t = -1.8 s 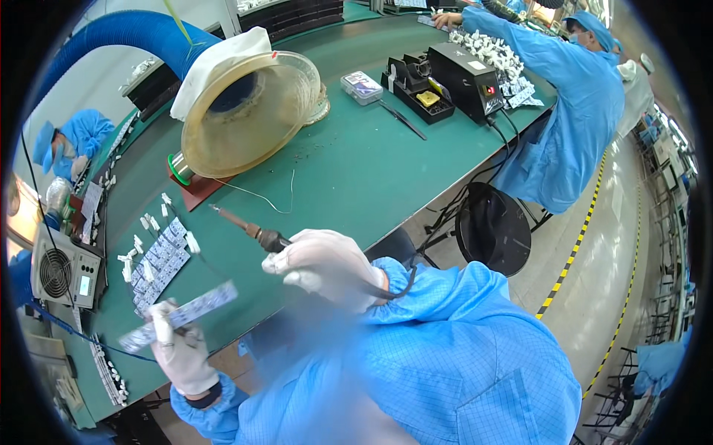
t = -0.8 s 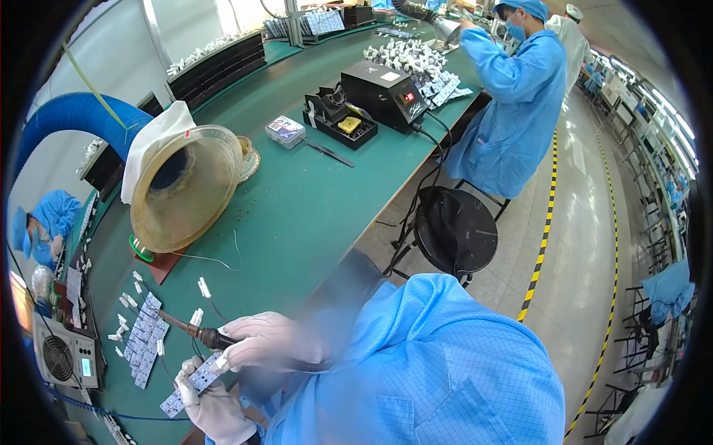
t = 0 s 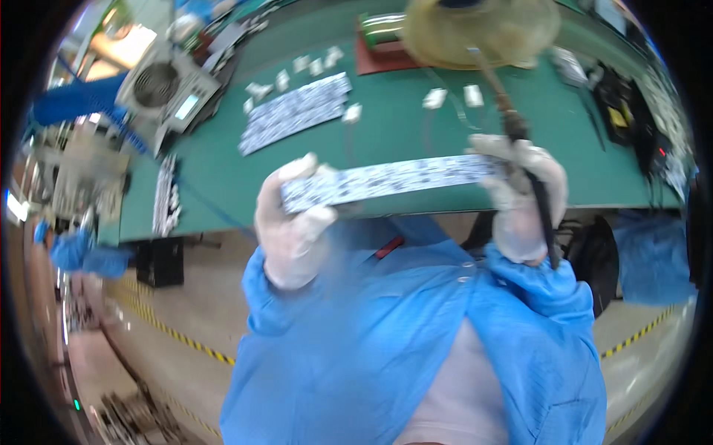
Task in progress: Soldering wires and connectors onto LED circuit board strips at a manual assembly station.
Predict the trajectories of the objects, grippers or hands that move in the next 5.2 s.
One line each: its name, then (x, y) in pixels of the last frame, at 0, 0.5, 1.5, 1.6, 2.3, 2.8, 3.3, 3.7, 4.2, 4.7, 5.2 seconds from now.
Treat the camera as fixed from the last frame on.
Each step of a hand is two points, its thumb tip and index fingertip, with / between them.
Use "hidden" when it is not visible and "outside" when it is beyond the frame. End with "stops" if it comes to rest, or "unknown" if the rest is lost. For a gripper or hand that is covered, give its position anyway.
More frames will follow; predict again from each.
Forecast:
soldering iron: (517, 131) (508, 129) (510, 127) (511, 127) (517, 136) (517, 143) (509, 141) (493, 146) stops
LED circuit strip with three connectors: (390, 179) (369, 189) (388, 196) (388, 196) (373, 194) (378, 196) (379, 198) (372, 210) stops
left hand: (325, 211)/(300, 158) (310, 230)/(281, 181) (346, 248)/(309, 198) (347, 249)/(309, 199) (306, 225)/(278, 180) (296, 227)/(272, 181) (305, 236)/(279, 189) (315, 245)/(294, 214) (318, 225)/(300, 218) (334, 245)/(300, 214) (322, 252)/(299, 212)
right hand: (482, 184)/(519, 151) (470, 186)/(515, 152) (488, 174)/(520, 141) (489, 174)/(521, 140) (492, 214)/(544, 149) (478, 229)/(522, 179) (480, 202)/(516, 166) (495, 198)/(503, 166) (492, 184)/(505, 162) (497, 185)/(506, 157) (499, 183)/(506, 156)

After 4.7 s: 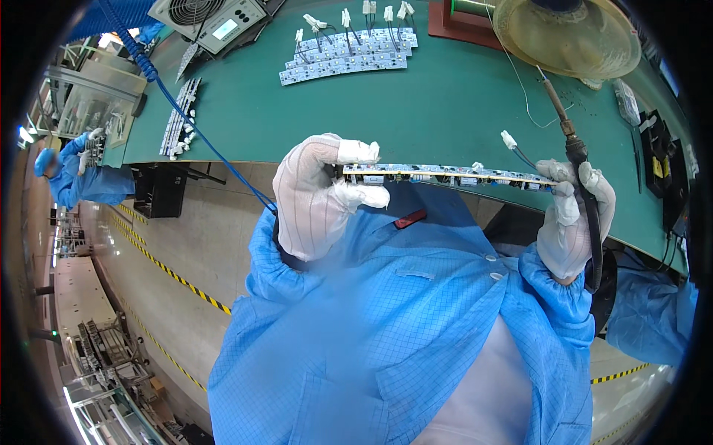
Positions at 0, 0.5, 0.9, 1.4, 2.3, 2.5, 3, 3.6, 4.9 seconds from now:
soldering iron: (576, 151) (574, 151) (573, 152) (607, 159) (596, 149) (597, 150) (611, 161) (591, 153) (590, 143)
LED circuit strip with three connectors: (448, 175) (447, 173) (447, 171) (461, 165) (463, 167) (463, 168) (467, 167) (465, 135) (375, 39)
batch of LED circuit strips: (349, 55) (349, 55) (349, 55) (349, 55) (349, 55) (349, 55) (349, 55) (349, 55) (365, 39)
left hand: (394, 200)/(364, 154) (382, 205)/(365, 152) (380, 206)/(361, 144) (380, 197)/(348, 127) (395, 211)/(368, 138) (393, 212)/(369, 139) (349, 166)/(332, 120) (339, 140)/(340, 117) (345, 71)/(313, 51)
right hand: (568, 194)/(582, 170) (569, 192)/(581, 169) (564, 190)/(582, 168) (556, 197)/(619, 180) (554, 186)/(600, 168) (554, 187)/(601, 168) (569, 231)/(624, 174) (555, 200)/(598, 171) (581, 175)/(591, 153)

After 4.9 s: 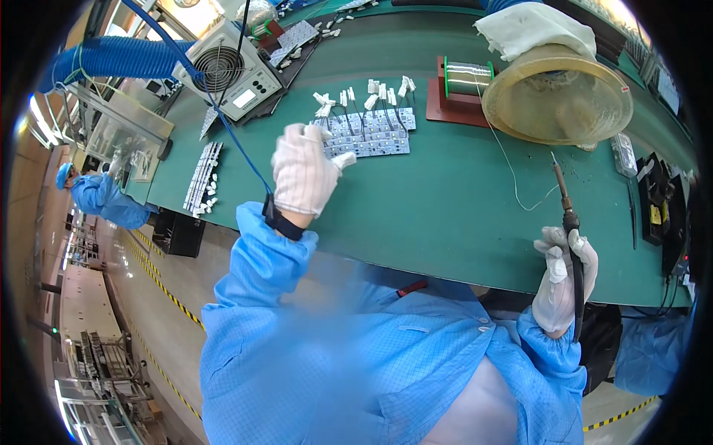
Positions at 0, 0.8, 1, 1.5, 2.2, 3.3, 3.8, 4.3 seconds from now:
soldering iron: (572, 224) (551, 219) (555, 224) (550, 228) (544, 220) (535, 216) (539, 216) (567, 235)
LED circuit strip with three connectors: (367, 149) (367, 51) (408, 47) (408, 47) hidden hidden hidden hidden
batch of LED circuit strips: (365, 131) (360, 47) (414, 52) stops
left hand: (349, 157)/(321, 138) (376, 65)/(363, 57) (353, 91)/(341, 66) (206, 182)/(203, 191) (222, 168)/(209, 163) unknown
right hand: (560, 257)/(572, 234) (538, 248)/(548, 235) (542, 254)/(554, 241) (531, 256)/(547, 247) (530, 262)/(539, 247) (525, 241)/(528, 234) (522, 246)/(528, 239) (530, 280)/(552, 259)

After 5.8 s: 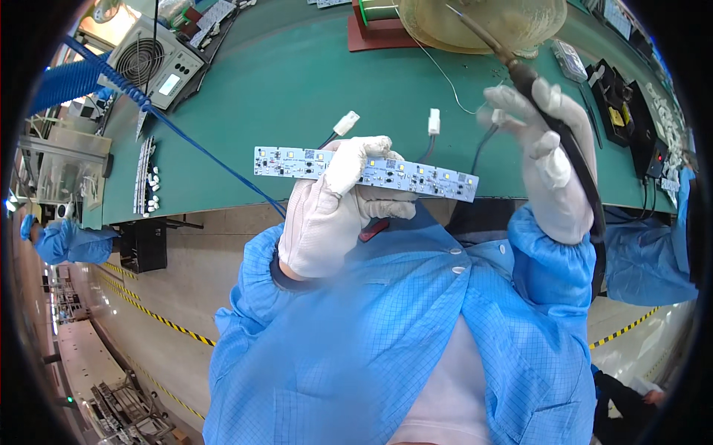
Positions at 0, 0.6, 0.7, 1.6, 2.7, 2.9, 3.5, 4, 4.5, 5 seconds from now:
soldering iron: (524, 78) (514, 121) (510, 127) (529, 148) (552, 116) (554, 119) (583, 128) (580, 136) (572, 133) (540, 175)
LED circuit strip with three connectors: (368, 170) (372, 163) (370, 165) (370, 198) (415, 157) (412, 160) (404, 167) (405, 169) (402, 170) (327, 170)
left hand: (345, 143)/(380, 143) (334, 141)/(382, 131) (334, 143)/(382, 128) (268, 132)/(341, 130) (329, 218)/(278, 134) (325, 210)/(286, 152) (297, 202)/(270, 148) (283, 204)/(260, 151) (287, 213)/(265, 149) (245, 212)/(245, 163)
right hand: (553, 129)/(543, 79) (469, 194)/(500, 167) (468, 196)/(499, 171) (483, 207)/(521, 197) (516, 169)/(556, 147) (517, 171)/(559, 152) (514, 194)/(594, 167) (501, 200)/(568, 177) (497, 194)/(564, 175) (604, 275)/(546, 195)

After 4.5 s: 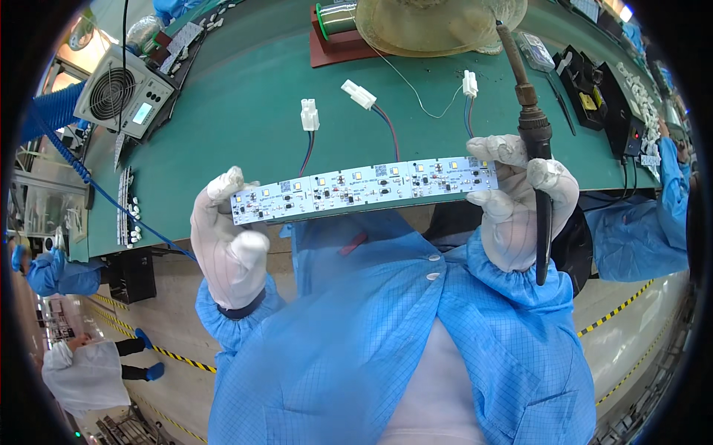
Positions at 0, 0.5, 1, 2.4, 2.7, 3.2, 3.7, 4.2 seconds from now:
soldering iron: (535, 127) (505, 174) (475, 205) (535, 63) (564, 94) (547, 104) stops
LED circuit strip with three connectors: (365, 186) (300, 195) (303, 195) (259, 162) (218, 97) (227, 88) stops
left hand: (258, 240)/(233, 178) (218, 243)/(216, 193) (222, 240)/(214, 193) (193, 179)/(196, 164) (173, 122)/(173, 112) (134, 189)/(127, 190) (135, 204)/(131, 212) (123, 218)/(116, 218)
right hand: (464, 198)/(530, 171) (583, 265)/(514, 193) (541, 259)/(492, 224) (517, 53)/(516, 45) (554, 87)/(552, 75) (545, 107)/(546, 95) stops

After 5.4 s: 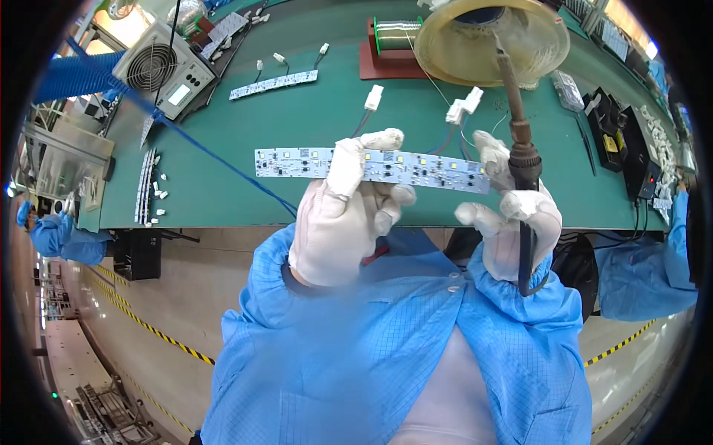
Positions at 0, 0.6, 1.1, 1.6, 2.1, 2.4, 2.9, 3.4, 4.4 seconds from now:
soldering iron: (525, 165) (510, 133) (536, 137) (539, 150) (536, 152) (535, 159) (537, 150) (546, 146) (571, 149)
LED circuit strip with three connectors: (373, 166) (379, 189) (366, 183) (387, 178) (406, 188) (408, 188) (406, 188) (400, 184) (435, 165)
left hand: (340, 140)/(388, 143) (347, 156)/(396, 149) (328, 156)/(363, 136) (379, 222)/(362, 168) (344, 223)/(302, 172) (357, 225)/(315, 178) (349, 224)/(309, 177) (332, 217)/(294, 167) (361, 195)/(326, 135)
right hand: (455, 215)/(486, 192) (516, 218)/(523, 135) (514, 233)/(531, 152) (487, 202)/(539, 175) (479, 197)/(518, 170) (483, 198)/(520, 187) (488, 199)/(531, 173) (501, 201)/(555, 168) (518, 190)/(568, 175)

